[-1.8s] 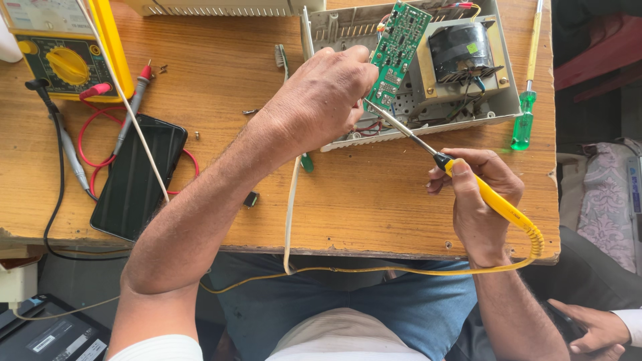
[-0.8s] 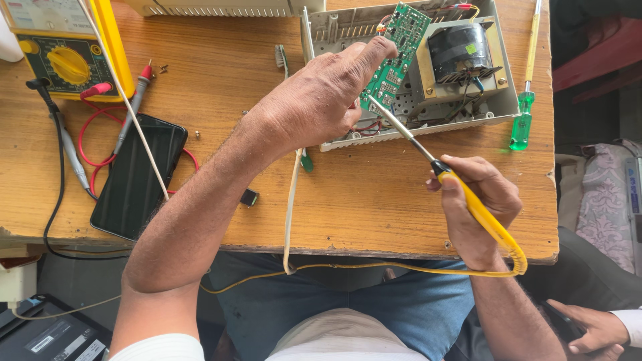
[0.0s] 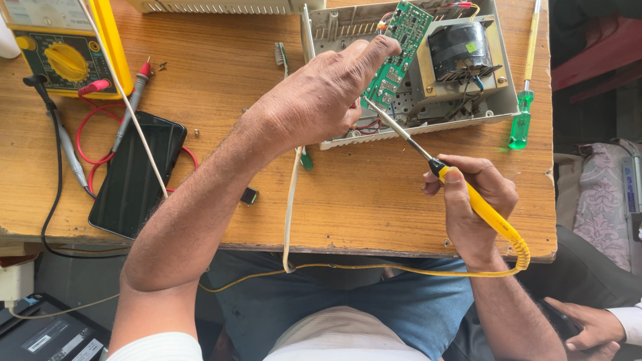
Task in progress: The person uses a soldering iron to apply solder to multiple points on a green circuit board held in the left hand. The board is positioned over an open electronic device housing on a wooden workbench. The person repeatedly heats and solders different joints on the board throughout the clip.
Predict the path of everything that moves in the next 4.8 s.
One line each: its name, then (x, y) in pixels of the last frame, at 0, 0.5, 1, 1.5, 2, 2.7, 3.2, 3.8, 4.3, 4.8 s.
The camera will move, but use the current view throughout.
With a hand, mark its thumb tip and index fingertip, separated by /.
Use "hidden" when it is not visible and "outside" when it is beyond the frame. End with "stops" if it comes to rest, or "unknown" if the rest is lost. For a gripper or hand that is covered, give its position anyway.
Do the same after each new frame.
yellow soldering iron: (442, 171) (441, 172) (439, 171) (440, 170) (441, 169) (441, 167) (443, 166) (448, 164) (460, 149) (463, 145)
right hand: (449, 168)/(443, 159) (445, 169)/(442, 161) (445, 168)/(440, 160) (448, 167)/(441, 160) (451, 164)/(441, 158) (451, 162)/(439, 157) (454, 161)/(443, 156) (459, 157)/(445, 153) (471, 145)/(458, 139) (477, 136)/(459, 138)

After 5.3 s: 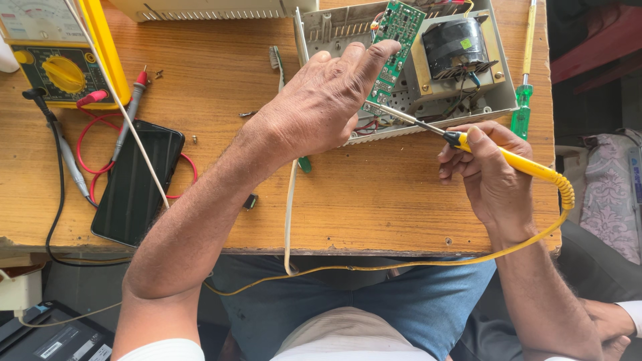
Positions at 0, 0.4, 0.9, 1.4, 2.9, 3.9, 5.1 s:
yellow soldering iron: (462, 141) (463, 142) (464, 142) (462, 171) (444, 178) (452, 161) (470, 132)
left hand: (347, 107)/(396, 44) (345, 108)/(394, 41) (341, 106)/(381, 36) (352, 102)/(386, 25) (350, 97)/(385, 27) stops
right hand: (476, 132)/(456, 135) (478, 133)/(457, 136) (480, 131)/(460, 137) (457, 179)/(462, 160) (430, 186)/(430, 175) (447, 169)/(452, 150) (487, 127)/(467, 124)

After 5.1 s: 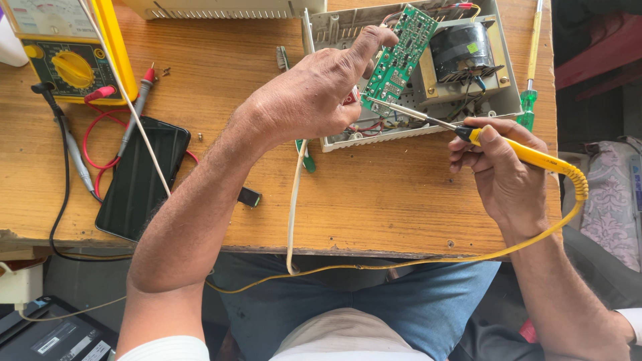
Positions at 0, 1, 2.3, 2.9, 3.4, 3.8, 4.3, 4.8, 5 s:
right hand: (491, 132)/(470, 128) (489, 132)/(469, 124) (478, 132)/(461, 124) (478, 132)/(459, 125) (478, 133)/(460, 126) (478, 132)/(460, 125) (483, 129)/(466, 122) (489, 124)/(471, 124) (483, 127)/(464, 123)

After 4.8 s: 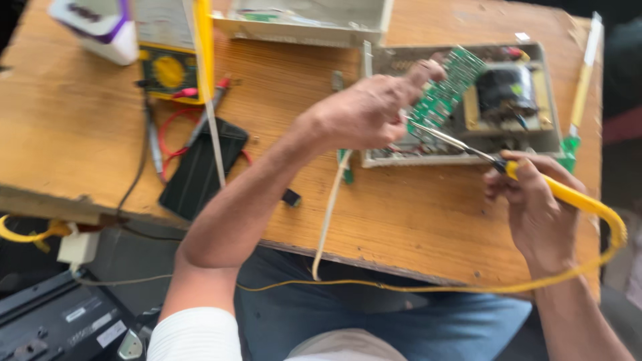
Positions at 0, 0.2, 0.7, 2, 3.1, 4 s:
yellow soldering iron: (510, 168) (504, 170) (505, 170) (502, 171) (482, 133) (547, 157)
red solder wire dispenser tube: (389, 118) (390, 117) (388, 118) (386, 119) (413, 126) (379, 101)
left hand: (395, 123)/(439, 72) (393, 119)/(436, 70) (388, 125)/(433, 71) (386, 126)/(431, 76) (431, 141)/(459, 102) (398, 121)/(386, 110)
right hand: (528, 164)/(509, 162) (521, 166)/(502, 160) (522, 166)/(503, 160) (519, 168)/(498, 163) (439, 145)/(443, 134) (507, 180)/(557, 143)

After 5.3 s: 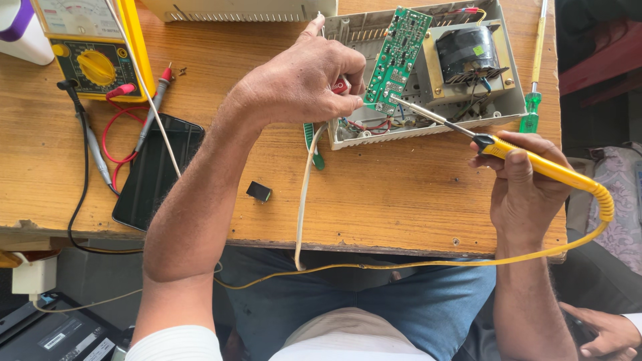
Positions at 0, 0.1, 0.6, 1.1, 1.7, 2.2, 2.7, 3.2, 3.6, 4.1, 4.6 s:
yellow soldering iron: (492, 145) (492, 146) (488, 144) (489, 140) (501, 95) (510, 97) (512, 99) (507, 99) (505, 101) (505, 102) (512, 102)
red solder wire dispenser tube: (341, 86) (340, 87) (346, 88) (349, 85) (350, 83) (347, 80) (346, 79) (349, 80) (353, 80) (359, 81) (355, 78)
left hand: (355, 99)/(347, 98) (355, 101)/(345, 99) (354, 101)/(348, 102) (354, 103)/(353, 102) (350, 103)/(348, 97) (354, 103)/(350, 98) (355, 105)/(350, 98) (352, 104)/(351, 96) (354, 101)/(359, 90) stops
right hand: (519, 151)/(508, 140) (517, 150)/(507, 139) (512, 147)/(501, 138) (514, 140)/(501, 133) (530, 82)/(516, 87) (541, 84)/(522, 93) (542, 88)/(528, 97) (538, 87)/(522, 93) (538, 87)/(521, 97) (540, 90)/(522, 101) (549, 91)/(529, 100)

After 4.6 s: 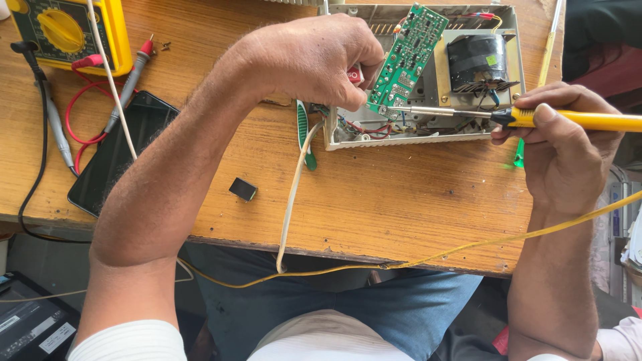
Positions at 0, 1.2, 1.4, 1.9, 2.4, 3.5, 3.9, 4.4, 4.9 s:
yellow soldering iron: (513, 117) (509, 115) (509, 117) (508, 117) (506, 117) (515, 109) (493, 125) (498, 125) (504, 124)
left hand: (351, 98)/(357, 92) (354, 106)/(353, 100) (354, 106)/(354, 100) (356, 109)/(353, 100) (356, 105)/(356, 98) (388, 80)/(386, 72) (351, 96)/(368, 97) (357, 88)/(377, 94) (366, 86)/(375, 91)
right hand: (551, 110)/(531, 117) (545, 106)/(523, 110) (546, 110)/(524, 110) (543, 111)/(523, 110) (540, 111)/(521, 111) (516, 111)/(509, 112) (522, 116)/(507, 119) (523, 121)/(510, 121) (531, 117)/(519, 119)

